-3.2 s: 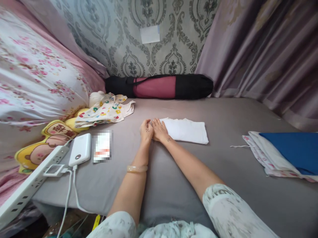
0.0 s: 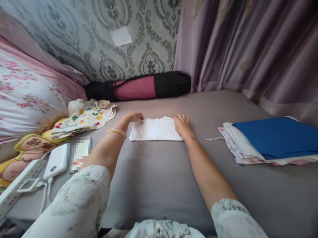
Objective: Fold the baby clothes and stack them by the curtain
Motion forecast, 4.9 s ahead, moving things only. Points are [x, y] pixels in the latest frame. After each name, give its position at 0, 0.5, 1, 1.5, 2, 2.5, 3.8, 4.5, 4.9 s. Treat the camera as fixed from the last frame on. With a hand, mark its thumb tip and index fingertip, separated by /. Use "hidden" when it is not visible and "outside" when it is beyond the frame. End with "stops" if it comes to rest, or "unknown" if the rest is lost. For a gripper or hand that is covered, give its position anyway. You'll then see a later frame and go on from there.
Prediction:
left hand: [142, 123]/[144, 122] [139, 117]/[140, 116] [135, 122]/[138, 121] [133, 139]/[140, 137] [155, 126]/[155, 120] [156, 127]/[155, 121] [146, 124]/[144, 119] [148, 126]/[145, 122] [142, 124]/[143, 121]
right hand: [177, 121]/[172, 120] [177, 117]/[173, 115] [179, 120]/[173, 120] [181, 136]/[175, 136] [158, 127]/[157, 119] [159, 127]/[158, 120] [167, 123]/[170, 116] [168, 124]/[172, 119] [162, 122]/[165, 116]

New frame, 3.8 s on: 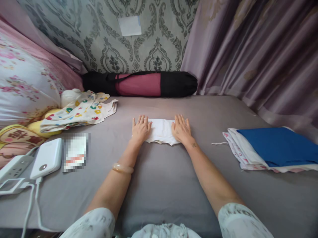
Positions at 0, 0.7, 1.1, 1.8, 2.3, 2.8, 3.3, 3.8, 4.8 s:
left hand: [151, 124]/[148, 118] [153, 126]/[149, 121] [147, 124]/[148, 120] [142, 124]/[144, 119] [142, 123]/[144, 118] [140, 119]/[141, 117] [138, 117]/[141, 118] [144, 124]/[141, 119] [144, 125]/[136, 126]
right hand: [173, 124]/[175, 117] [173, 125]/[176, 120] [168, 122]/[171, 117] [154, 124]/[157, 119] [149, 125]/[152, 119] [142, 127]/[145, 118] [139, 127]/[140, 119] [156, 127]/[159, 120] [178, 130]/[180, 126]

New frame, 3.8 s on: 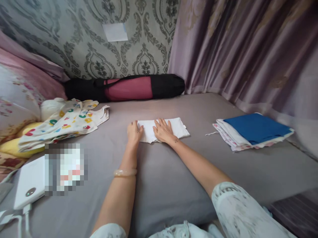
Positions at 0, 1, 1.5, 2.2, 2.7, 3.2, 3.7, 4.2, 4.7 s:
white baby garment: [160, 130] [160, 130] [161, 132] [176, 126] [232, 122] [253, 121] [245, 125] [236, 127] [235, 127]
left hand: [141, 126]/[138, 122] [141, 128]/[133, 130] [142, 129]/[134, 133] [161, 119]/[157, 121] [223, 116]/[218, 119] [251, 123]/[245, 126] [245, 130]/[235, 131] [251, 138]/[243, 134] [242, 141]/[238, 135]
right hand: [154, 128]/[155, 121] [175, 127]/[175, 123] [179, 127]/[180, 125] [197, 122]/[197, 120] [261, 109]/[262, 107] [292, 107]/[292, 106] [291, 116]/[288, 112] [280, 123]/[276, 120] [262, 117]/[262, 116]

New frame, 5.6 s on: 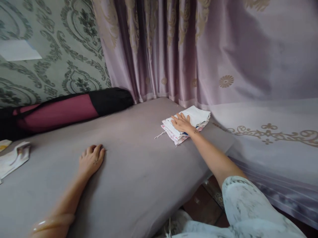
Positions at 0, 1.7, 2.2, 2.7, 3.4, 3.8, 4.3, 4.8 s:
baby shirt with colorful letter print: [11, 159] hidden outside outside [35, 154] [63, 142] [53, 152] [80, 155]
right hand: [172, 121]/[172, 117] [112, 145]/[112, 145] stops

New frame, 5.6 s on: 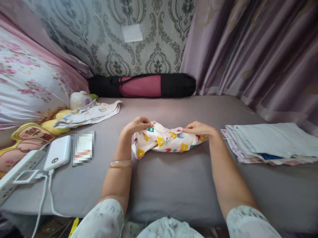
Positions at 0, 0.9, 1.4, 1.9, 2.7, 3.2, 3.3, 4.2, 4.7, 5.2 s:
baby shirt with colorful letter print: [166, 139] [165, 98] [166, 76] [167, 68] [167, 79] [164, 102] [165, 124] [163, 149] [163, 139] [164, 140]
left hand: [155, 127]/[150, 128] [127, 54]/[126, 62] unknown
right hand: [180, 132]/[187, 135] [206, 54]/[202, 60] [209, 38]/[205, 47] [202, 38]/[200, 45] [218, 29]/[213, 33] [247, 10]/[231, 21] [220, 44]/[213, 48] [179, 114]/[179, 115] [177, 109]/[177, 110] [172, 108]/[173, 110]

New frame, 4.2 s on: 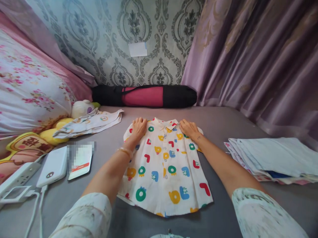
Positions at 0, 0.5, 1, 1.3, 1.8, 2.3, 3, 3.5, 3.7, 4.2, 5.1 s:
baby shirt with colorful letter print: [165, 162] [165, 151] [165, 152] [165, 151] [165, 148] stops
left hand: [145, 123]/[147, 124] [146, 118]/[147, 119] [156, 117]/[154, 119] [154, 118]/[152, 119] [134, 121]/[130, 124] [138, 122]/[136, 119] [146, 127]/[145, 122] [146, 127]/[145, 122] [143, 127]/[140, 121] [134, 154]/[130, 155] [130, 159]/[125, 158]
right hand: [181, 125]/[181, 126] [179, 119]/[178, 120] [173, 118]/[175, 120] [175, 118]/[176, 119] unknown

